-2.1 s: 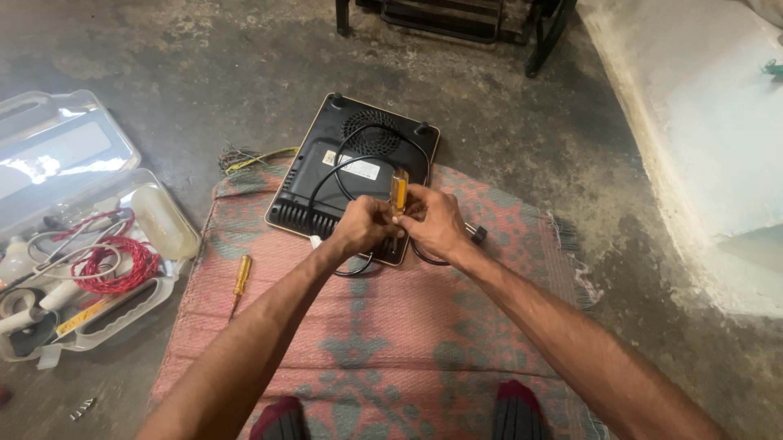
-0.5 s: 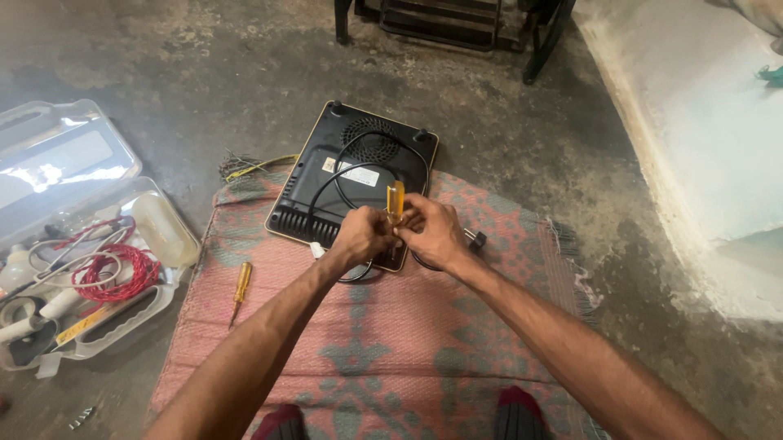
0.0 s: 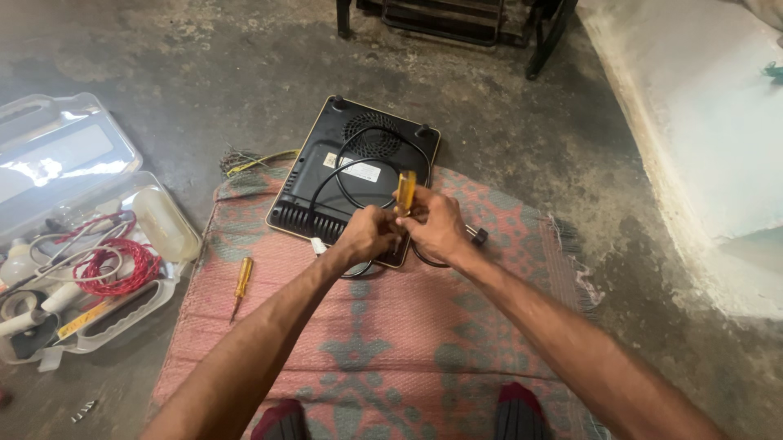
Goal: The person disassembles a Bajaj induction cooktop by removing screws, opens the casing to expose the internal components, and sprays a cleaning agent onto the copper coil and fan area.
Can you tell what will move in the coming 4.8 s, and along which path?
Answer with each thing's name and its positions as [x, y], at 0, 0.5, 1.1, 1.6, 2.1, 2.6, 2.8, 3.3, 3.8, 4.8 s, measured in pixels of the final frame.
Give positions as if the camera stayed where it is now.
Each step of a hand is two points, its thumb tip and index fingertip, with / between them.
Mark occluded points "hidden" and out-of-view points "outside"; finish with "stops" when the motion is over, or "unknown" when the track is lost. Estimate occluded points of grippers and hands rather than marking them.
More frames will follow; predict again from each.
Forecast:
long yellow-handled screwdriver: [401, 211] [407, 210] [408, 190] [343, 203] [294, 243] [239, 289] [211, 321] [163, 363] [175, 369] [195, 332]
small metal screw: hidden hidden hidden hidden hidden [175, 387] [159, 400] [129, 410] [98, 420] [77, 418]
left hand: [397, 238]/[401, 235] [395, 230]/[402, 225] [379, 220]/[384, 213] [288, 217]/[310, 223] [188, 284]/[226, 274] [176, 381]/[178, 347] [154, 397]/[157, 369] [94, 420]/[102, 409] [76, 429]/[89, 419] [57, 421]/[54, 426]
right hand: [402, 221]/[398, 196] [406, 214]/[398, 187] [407, 187]/[407, 166] [349, 194]/[351, 185] [303, 232]/[307, 223] [247, 277]/[249, 271] [215, 303]/[215, 302] [170, 344]/[167, 344] [186, 353]/[189, 348] [203, 314]/[203, 314]

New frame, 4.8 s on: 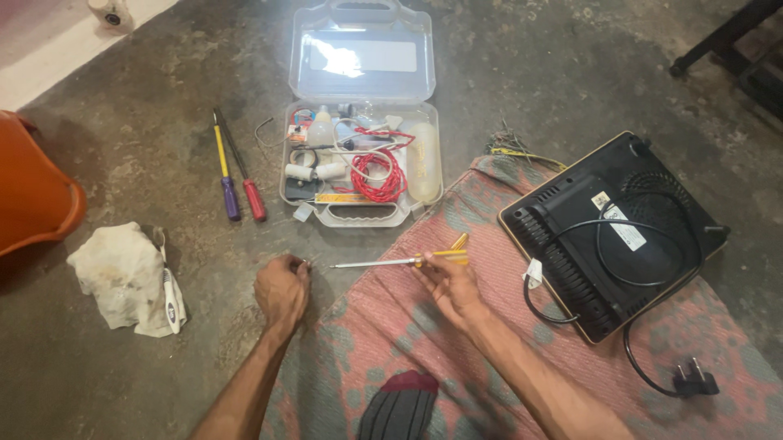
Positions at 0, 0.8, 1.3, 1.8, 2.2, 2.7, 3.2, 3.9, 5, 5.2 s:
long yellow-handled screwdriver: [406, 260] [439, 236] [457, 229] [447, 245] stops
left hand: [306, 262]/[301, 263] [414, 263]/[419, 256] [479, 238]/[481, 228] [592, 243]/[599, 232] [604, 233]/[612, 229] [610, 234]/[605, 220] [611, 253]/[606, 240] [549, 207]/[536, 203] [515, 199]/[497, 199] [514, 191]/[510, 208]
right hand: [432, 257]/[430, 256] [441, 227]/[449, 233] [544, 214]/[550, 205] [657, 226]/[704, 217] [651, 220]/[702, 199] [640, 240]/[671, 217] [654, 270]/[661, 257] [658, 276]/[664, 260] [554, 223]/[557, 210] [539, 234]/[556, 210]

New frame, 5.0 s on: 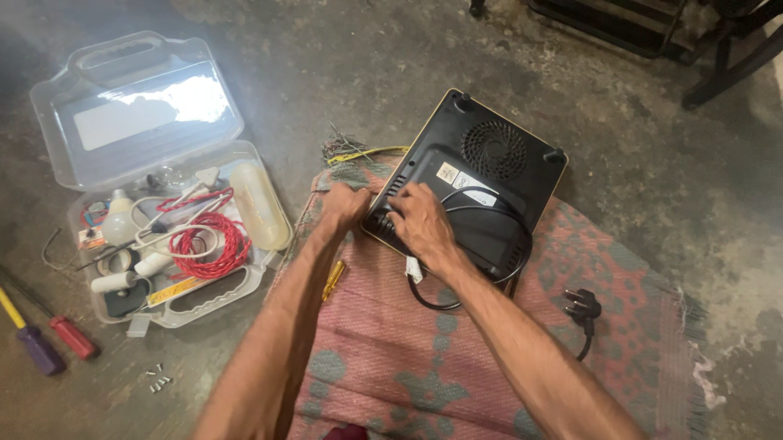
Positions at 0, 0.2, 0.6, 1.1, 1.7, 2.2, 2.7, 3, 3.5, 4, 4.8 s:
black Bajaj induction cooktop with power cord: [466, 189] [465, 188] [462, 196] [467, 200] [470, 203] [476, 201] [488, 198] [494, 194] [502, 189] [518, 181] [555, 169]
left hand: [362, 192]/[350, 197] [357, 186]/[363, 201] [383, 167]/[384, 189] [386, 178]/[374, 185] [391, 188]/[386, 213] [363, 186]/[397, 222] [373, 189]/[418, 223] [379, 196]/[427, 201] [401, 175]/[445, 176] [413, 162]/[469, 178] [482, 136]/[521, 147]
right hand: [390, 214]/[388, 200] [382, 230]/[388, 200] [387, 257]/[389, 205] [403, 253]/[385, 226] [425, 279]/[405, 256] [428, 300]/[421, 247] [428, 301]/[428, 247] [440, 291]/[445, 244] [446, 286]/[486, 220] [471, 218]/[522, 146] [554, 175]/[565, 142]

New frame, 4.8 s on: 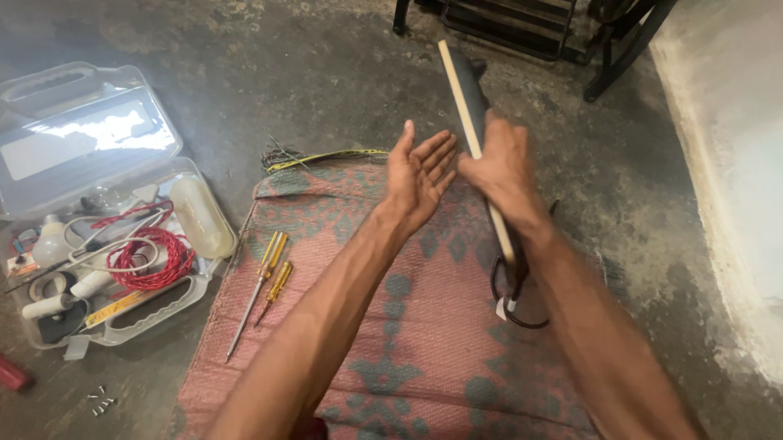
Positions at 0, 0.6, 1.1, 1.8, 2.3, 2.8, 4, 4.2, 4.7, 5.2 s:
black Bajaj induction cooktop with power cord: [483, 159] [497, 179] [460, 191] [431, 211] [431, 202] [428, 207] [426, 214] [426, 213] [434, 212] [432, 203]
left hand: [408, 125]/[446, 137] [419, 211]/[430, 234] [379, 224]/[383, 216] [355, 210]/[356, 202] [356, 208]/[354, 197] [352, 210]/[353, 203] [356, 219]/[356, 202] [356, 218]/[359, 202] [370, 237]/[365, 225] [392, 269]/[376, 258]
right hand: [472, 154]/[479, 128] [515, 156]/[540, 117] [517, 165]/[513, 144] [498, 211]/[488, 199] [492, 199]/[489, 190] [494, 210]/[489, 199] [496, 237]/[500, 219] [496, 234]/[500, 216] [500, 218]/[508, 214] [500, 176]/[501, 180]

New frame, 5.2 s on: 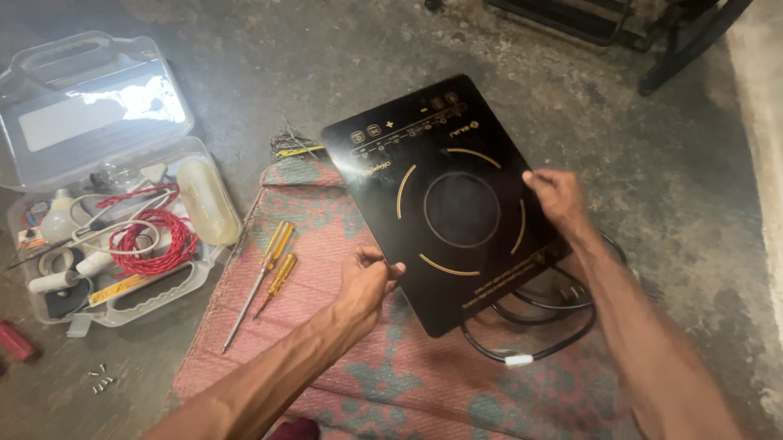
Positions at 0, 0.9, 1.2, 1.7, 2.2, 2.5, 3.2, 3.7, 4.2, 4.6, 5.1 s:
black Bajaj induction cooktop with power cord: [448, 199] [426, 224] [437, 215] [436, 218] [445, 185] [453, 187] [453, 188] [454, 194] [461, 180] [465, 190] [441, 219]
left hand: [399, 267]/[383, 255] [385, 280]/[380, 291] [350, 155]/[352, 146] [352, 174]/[349, 170] [354, 210]/[357, 205] [380, 239]/[378, 237] [353, 156]/[339, 135] [345, 158]/[343, 143] [358, 185]/[358, 173] [357, 232]/[356, 213] [354, 296]/[351, 284]
right hand: [526, 175]/[527, 179] [455, 195]/[477, 168] [388, 291]/[410, 240] [416, 280]/[396, 261] [468, 255]/[452, 241] [512, 252]/[483, 230] [456, 262]/[480, 260] [461, 264]/[476, 259] [510, 241]/[521, 230] [531, 249]/[529, 228] [512, 260]/[511, 235]

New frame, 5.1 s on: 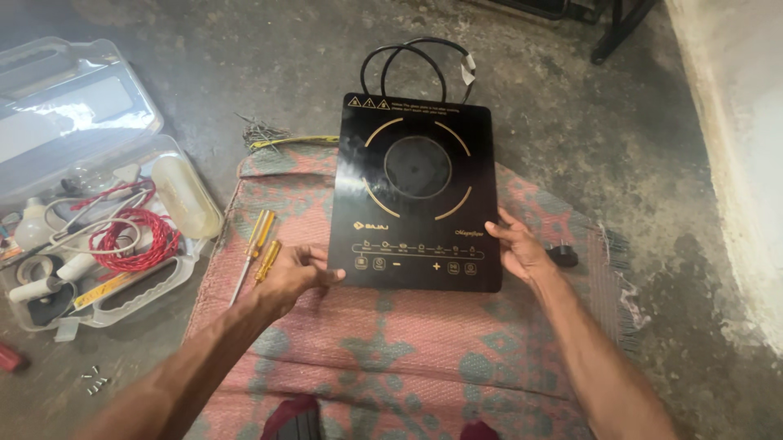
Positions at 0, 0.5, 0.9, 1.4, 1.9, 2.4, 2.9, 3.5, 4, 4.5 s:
left hand: [340, 274]/[336, 264] [371, 173]/[347, 143] [385, 195]/[373, 161] [372, 204]/[362, 170] [375, 204]/[353, 166] [366, 193]/[346, 166] [361, 188]/[346, 163] [353, 194]/[346, 170] [356, 192]/[352, 168] [360, 184]/[358, 161]
right hand: [488, 225]/[486, 204] [444, 183]/[480, 145] [435, 193]/[451, 162] [424, 203]/[446, 174] [462, 198]/[486, 173] [467, 188]/[495, 169] [471, 189]/[498, 168] [484, 197]/[499, 182] [486, 199]/[500, 181] [495, 190]/[507, 169]

